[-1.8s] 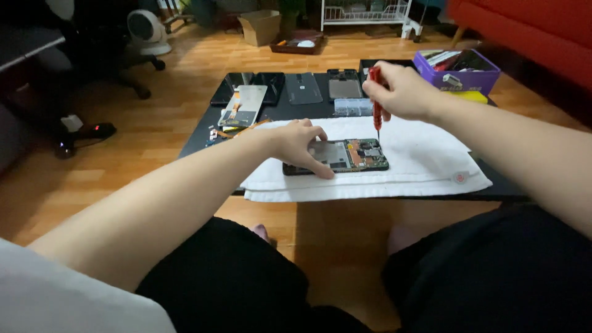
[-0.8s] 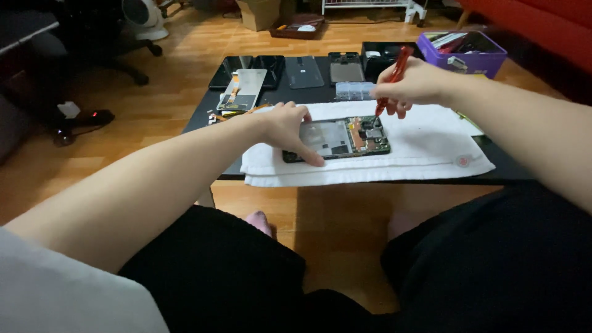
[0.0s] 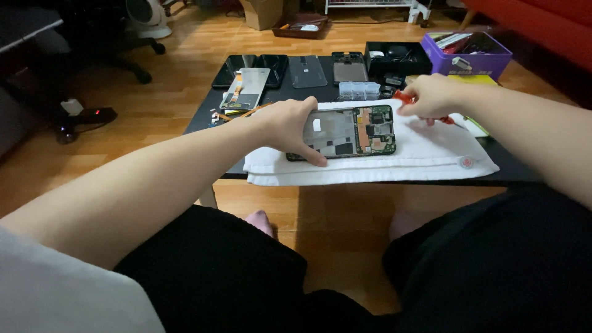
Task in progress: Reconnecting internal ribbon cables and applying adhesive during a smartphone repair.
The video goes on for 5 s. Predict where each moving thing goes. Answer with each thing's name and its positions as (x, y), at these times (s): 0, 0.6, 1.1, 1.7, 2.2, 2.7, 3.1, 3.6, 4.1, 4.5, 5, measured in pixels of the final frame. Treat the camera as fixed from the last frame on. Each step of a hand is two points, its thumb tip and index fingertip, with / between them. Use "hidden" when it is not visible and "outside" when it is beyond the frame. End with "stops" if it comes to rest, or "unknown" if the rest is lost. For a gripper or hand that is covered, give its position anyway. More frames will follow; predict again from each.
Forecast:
red precision screwdriver: (424, 107) (413, 93) (399, 99) (391, 98) (409, 66) (397, 78) (395, 78) (389, 80) (391, 82) (393, 84) (398, 79)
right hand: (404, 113)/(407, 111) (402, 96)/(401, 93) (386, 122)/(390, 120) (380, 122)/(397, 114) (398, 49)/(387, 98) (379, 67)/(382, 104) (374, 68)/(381, 105) (368, 71)/(377, 107) (370, 76)/(381, 110) (372, 78)/(380, 110) (374, 76)/(385, 108)

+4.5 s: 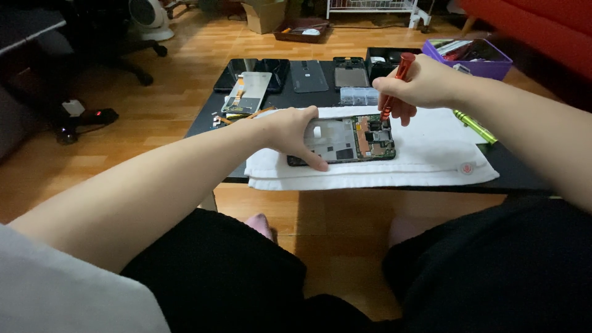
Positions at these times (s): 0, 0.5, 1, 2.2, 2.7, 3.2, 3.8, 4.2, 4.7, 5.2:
opened smartphone chassis: (340, 140) (340, 140) (341, 137) (342, 136) (344, 136) (345, 115) (341, 115) (352, 114) (358, 109) (355, 115)
red precision screwdriver: (395, 89) (399, 85) (402, 84) (416, 154) (418, 154) (416, 121) (440, 49) (429, 54) (432, 49) (424, 58)
small green circuit board: hidden hidden (294, 148) hidden hidden (302, 140) (296, 146) (302, 145) stops
left hand: (325, 170)/(313, 130) (325, 169)/(315, 131) (329, 134)/(313, 125) (317, 157)/(337, 146) (324, 158)/(338, 140) (358, 94)/(364, 87) (344, 86)/(351, 89) (357, 84)/(365, 88) (362, 80)/(371, 83) (358, 86)/(364, 95)
right hand: (374, 83)/(382, 115) (376, 81)/(386, 112) (374, 86)/(386, 109) (397, 151)/(395, 147) (400, 150)/(396, 146) (401, 114)/(397, 114) (421, 21)/(402, 52) (386, 65)/(393, 60) (390, 57)/(396, 53) (386, 65)/(390, 62)

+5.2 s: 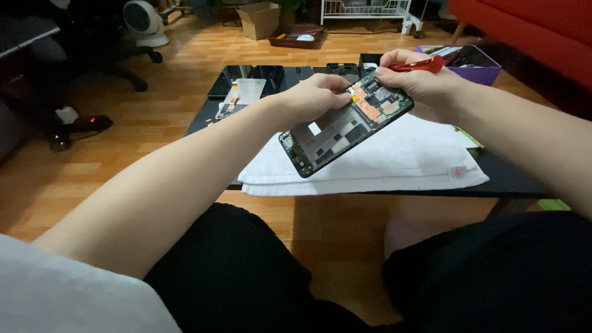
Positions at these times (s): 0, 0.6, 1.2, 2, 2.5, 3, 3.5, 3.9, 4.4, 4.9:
opened smartphone chassis: (347, 122) (326, 147) (326, 146) (325, 148) (325, 147) (324, 149) (336, 143) (335, 148) (330, 153) (331, 155)
red precision screwdriver: (413, 67) (403, 61) (388, 81) (387, 82) (389, 84) (405, 83) (396, 99) (393, 110) (386, 90) (379, 106)
small green circuit board: (296, 154) (277, 163) (276, 162) (274, 162) (274, 160) (274, 164) (283, 161) (284, 165) hidden hidden
left hand: (348, 95)/(354, 103) (331, 126)/(335, 135) (339, 123)/(342, 128) (338, 126)/(341, 129) (341, 127)/(342, 130) (334, 127)/(338, 134) (349, 118)/(353, 120) (349, 125)/(352, 124) (355, 162)/(345, 134) (354, 170)/(346, 139)
right hand: (376, 73)/(380, 71) (382, 57)/(369, 94) (356, 90)/(358, 112) (356, 95)/(357, 115) (361, 99)/(361, 116) (388, 76)/(379, 86) (373, 117)/(385, 104) (373, 129)/(380, 119) (380, 79)/(393, 120) (367, 104)/(374, 119)

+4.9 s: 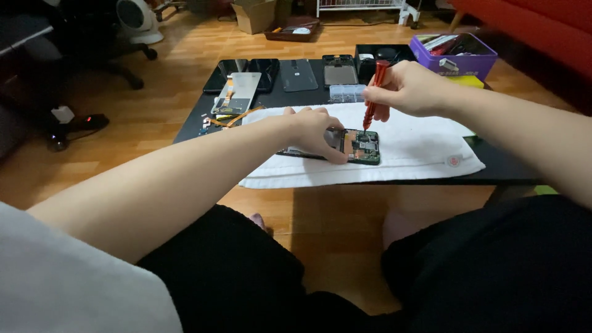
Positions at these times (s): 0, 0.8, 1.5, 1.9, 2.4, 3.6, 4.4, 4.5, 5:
opened smartphone chassis: (327, 146) (327, 146) (328, 138) (328, 139) (332, 137) (346, 138) stops
red precision screwdriver: (374, 95) (386, 79) (391, 94) (389, 97) (386, 96) (393, 109) stops
left hand: (350, 160)/(342, 130) (346, 163)/(339, 127) (344, 167)/(341, 113) (344, 167)/(343, 114) (349, 166)/(345, 114) (305, 119)/(307, 121) (296, 128)/(309, 125) stops
right hand: (362, 94)/(370, 109) (379, 77)/(375, 88) (371, 110)/(374, 103) (369, 111)/(367, 114) (370, 108)/(371, 108) (383, 124)/(388, 113) (384, 128)/(389, 114) stops

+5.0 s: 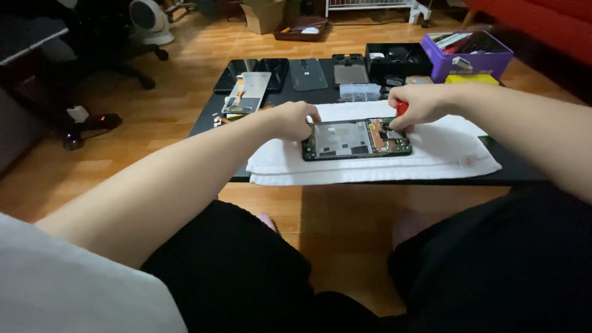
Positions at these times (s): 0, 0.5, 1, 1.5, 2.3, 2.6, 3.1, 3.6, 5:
red precision screwdriver: (401, 108) (414, 97) (413, 91) (387, 87) (391, 92) (393, 92) (394, 94) (394, 100) (403, 92)
small green circuit board: (309, 146) (309, 145) (309, 145) (311, 147) (312, 147) (311, 147) (311, 146) (311, 147) (275, 136)
left hand: (304, 129)/(319, 126) (302, 120)/(311, 125) (308, 160)/(313, 127) (307, 165)/(309, 137) (307, 171)/(311, 138) (308, 171)/(311, 139) (309, 170)/(310, 138) (306, 168)/(308, 136) (279, 120)/(281, 110)
right hand: (393, 131)/(400, 114) (409, 111)/(412, 104) (396, 90)/(412, 98) (368, 86)/(380, 97) (377, 93)/(379, 105) (378, 94)/(382, 106) (378, 96)/(385, 107) (377, 106)/(385, 116) (379, 79)/(397, 97)

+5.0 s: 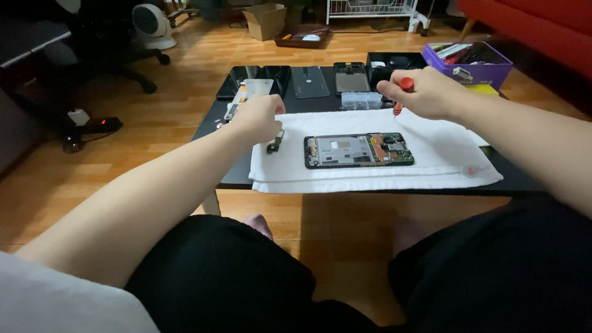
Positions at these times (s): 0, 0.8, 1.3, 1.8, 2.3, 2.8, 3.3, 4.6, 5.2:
red precision screwdriver: (402, 98) (427, 102) (437, 133) (444, 146) (453, 140) stops
left hand: (280, 125)/(282, 114) (362, 158)/(365, 151) (352, 168)/(367, 149) (351, 174)/(364, 147) (358, 172)/(367, 148) (360, 171)/(369, 149) (358, 171)/(367, 150) (362, 163)/(385, 147) (368, 163)/(373, 130)
right hand: (379, 86)/(397, 103) (418, 74)/(434, 86) (427, 118)/(455, 129) (409, 138)/(419, 143) (422, 138)/(425, 126) (399, 167)/(397, 152) (399, 166)/(398, 151) (399, 166)/(395, 154) (435, 148)/(432, 133)

